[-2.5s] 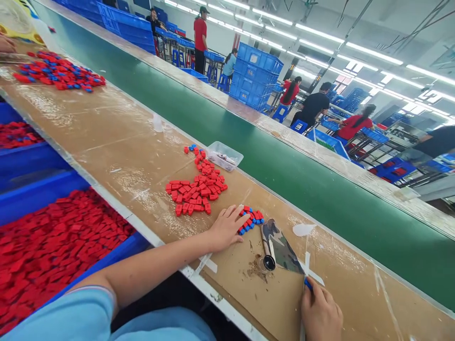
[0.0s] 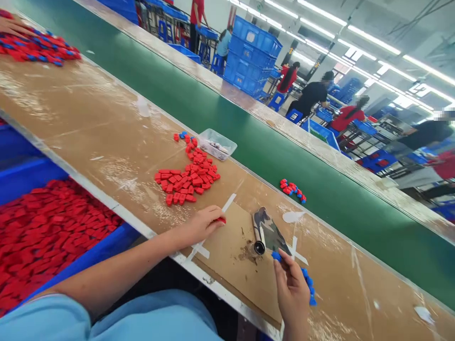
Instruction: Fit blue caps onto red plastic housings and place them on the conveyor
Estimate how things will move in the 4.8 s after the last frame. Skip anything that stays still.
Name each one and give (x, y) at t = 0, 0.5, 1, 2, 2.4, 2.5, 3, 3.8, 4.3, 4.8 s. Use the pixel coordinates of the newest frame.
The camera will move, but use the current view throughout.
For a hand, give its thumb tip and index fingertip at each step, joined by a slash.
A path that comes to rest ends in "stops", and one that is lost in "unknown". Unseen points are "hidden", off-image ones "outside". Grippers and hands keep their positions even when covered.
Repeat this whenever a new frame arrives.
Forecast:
red plastic housing: (222, 220) (240, 247) (242, 247) (243, 252) (243, 251) (242, 252) (240, 261) (243, 283) (245, 300) (233, 242)
blue plastic cap: (277, 256) (265, 248) (263, 250) (266, 253) (252, 257) (250, 255) (246, 265) hidden hidden (239, 245)
left hand: (222, 222)/(224, 226) (237, 252)/(243, 251) (238, 252)/(248, 250) (240, 258)/(246, 256) (241, 258)/(246, 257) (241, 259)/(246, 257) (241, 264)/(244, 267) (243, 317)/(249, 328) (243, 308)/(248, 312) (235, 246)/(230, 251)
right hand: (277, 262)/(279, 252) (268, 253)/(263, 245) (265, 255)/(262, 247) (268, 258)/(267, 251) (255, 262)/(255, 255) (252, 262)/(252, 254) (247, 270)/(245, 265) (242, 308)/(229, 267) (248, 307)/(237, 266) (288, 248)/(292, 242)

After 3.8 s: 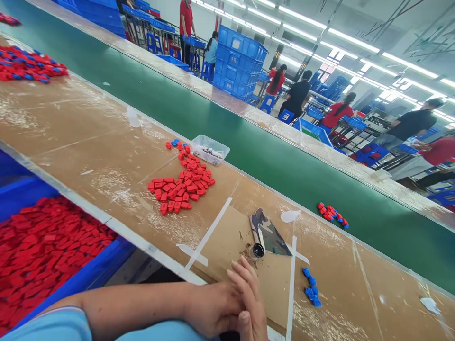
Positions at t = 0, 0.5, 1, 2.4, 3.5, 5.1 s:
red plastic housing: (243, 290) (246, 308) (230, 247) (232, 232) (250, 199) (250, 199)
blue plastic cap: hidden hidden (237, 250) (240, 234) (252, 204) (252, 204)
left hand: (244, 325)/(251, 336) (244, 316)/(250, 319) (232, 252)/(229, 257) (234, 236)/(232, 237) (233, 214)/(240, 210) (233, 213)/(238, 210)
right hand: (241, 316)/(227, 274) (247, 314)/(235, 271) (287, 248)/(290, 241) (290, 256)/(278, 251) (291, 256)/(272, 249) (282, 215)/(288, 213)

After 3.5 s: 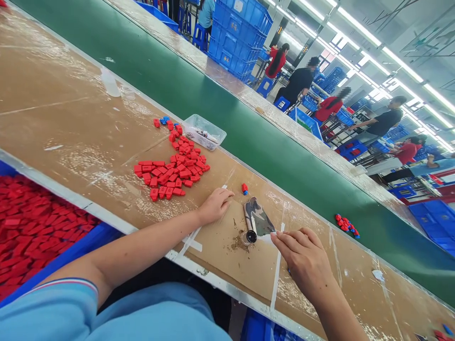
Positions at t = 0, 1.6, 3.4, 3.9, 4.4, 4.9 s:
red plastic housing: hidden hidden (205, 221) (223, 232) (232, 232) (230, 234)
blue plastic cap: hidden hidden hidden (265, 250) (260, 240) (256, 238)
left hand: (228, 201)/(235, 198) (228, 200)/(232, 198) (202, 226)/(208, 225) (219, 237)/(229, 238) (227, 239)/(240, 231) (229, 240)/(237, 230)
right hand: (285, 243)/(267, 236) (274, 204)/(279, 202) unknown

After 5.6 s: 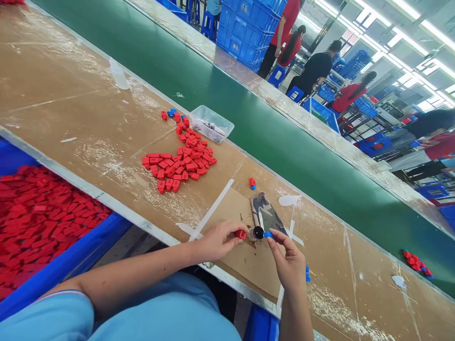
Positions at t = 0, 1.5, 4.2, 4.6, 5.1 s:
red plastic housing: (242, 234) (240, 243) (246, 183) stops
blue plastic cap: (268, 234) (246, 245) (252, 183) stops
red plastic housing: hidden hidden (209, 180) (225, 221) (236, 230)
blue plastic cap: hidden hidden (294, 251) (278, 244) (269, 236)
left hand: (239, 239)/(247, 235) (240, 247)/(243, 247) (209, 185)/(211, 185) (222, 227)/(230, 226) (236, 235)/(243, 233)
right hand: (269, 239)/(268, 232) (249, 251)/(247, 245) (288, 253)/(290, 247) (276, 248)/(277, 241) (271, 241)/(268, 233)

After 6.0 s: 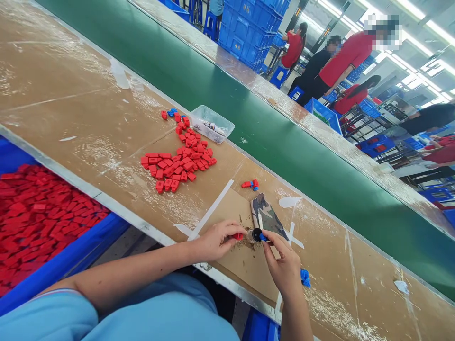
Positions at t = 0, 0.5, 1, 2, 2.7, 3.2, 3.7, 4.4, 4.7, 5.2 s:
red plastic housing: (238, 236) (240, 239) (238, 242) (242, 286) (245, 216) (250, 195) stops
blue plastic cap: (263, 237) (249, 243) (246, 245) hidden (252, 217) (253, 189) stops
red plastic housing: hidden hidden hidden hidden hidden hidden (208, 196) (238, 240) (239, 241) (234, 233)
blue plastic cap: hidden hidden hidden hidden (306, 277) (295, 266) (286, 256) (264, 240) stops
left hand: (236, 239)/(248, 235) (238, 245)/(242, 242) (238, 247)/(242, 245) (242, 292)/(241, 292) (247, 218)/(242, 223) (202, 187)/(210, 185) (203, 198)/(209, 197) (234, 246)/(243, 240) (235, 247)/(243, 242) (237, 244)/(241, 234)
right hand: (265, 241)/(260, 233) (253, 251)/(251, 241) (249, 250)/(245, 242) (247, 289)/(241, 254) (298, 271)/(297, 265) unknown

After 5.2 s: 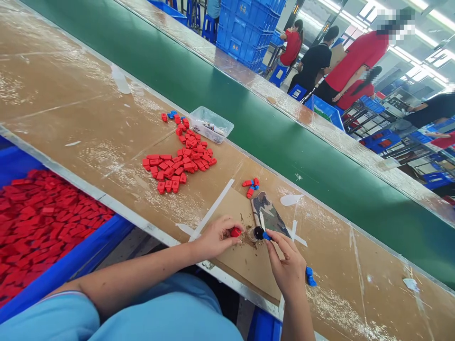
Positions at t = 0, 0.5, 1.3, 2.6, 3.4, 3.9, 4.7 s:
red plastic housing: (235, 232) (240, 238) (238, 247) (240, 247) (240, 248) (240, 224) (253, 212)
blue plastic cap: (267, 236) (265, 244) (244, 250) (248, 250) (246, 254) (279, 231) (282, 233)
left hand: (239, 243)/(243, 232) (238, 244)/(243, 239) (238, 251)/(241, 251) (240, 252)/(244, 249) (241, 252)/(244, 252) (240, 227)/(243, 225) (251, 215)/(254, 215)
right hand: (270, 242)/(265, 233) (267, 248)/(262, 239) (247, 255)/(240, 248) (249, 258)/(250, 250) (248, 261)/(247, 252) (283, 235)/(280, 229) (282, 235)/(281, 231)

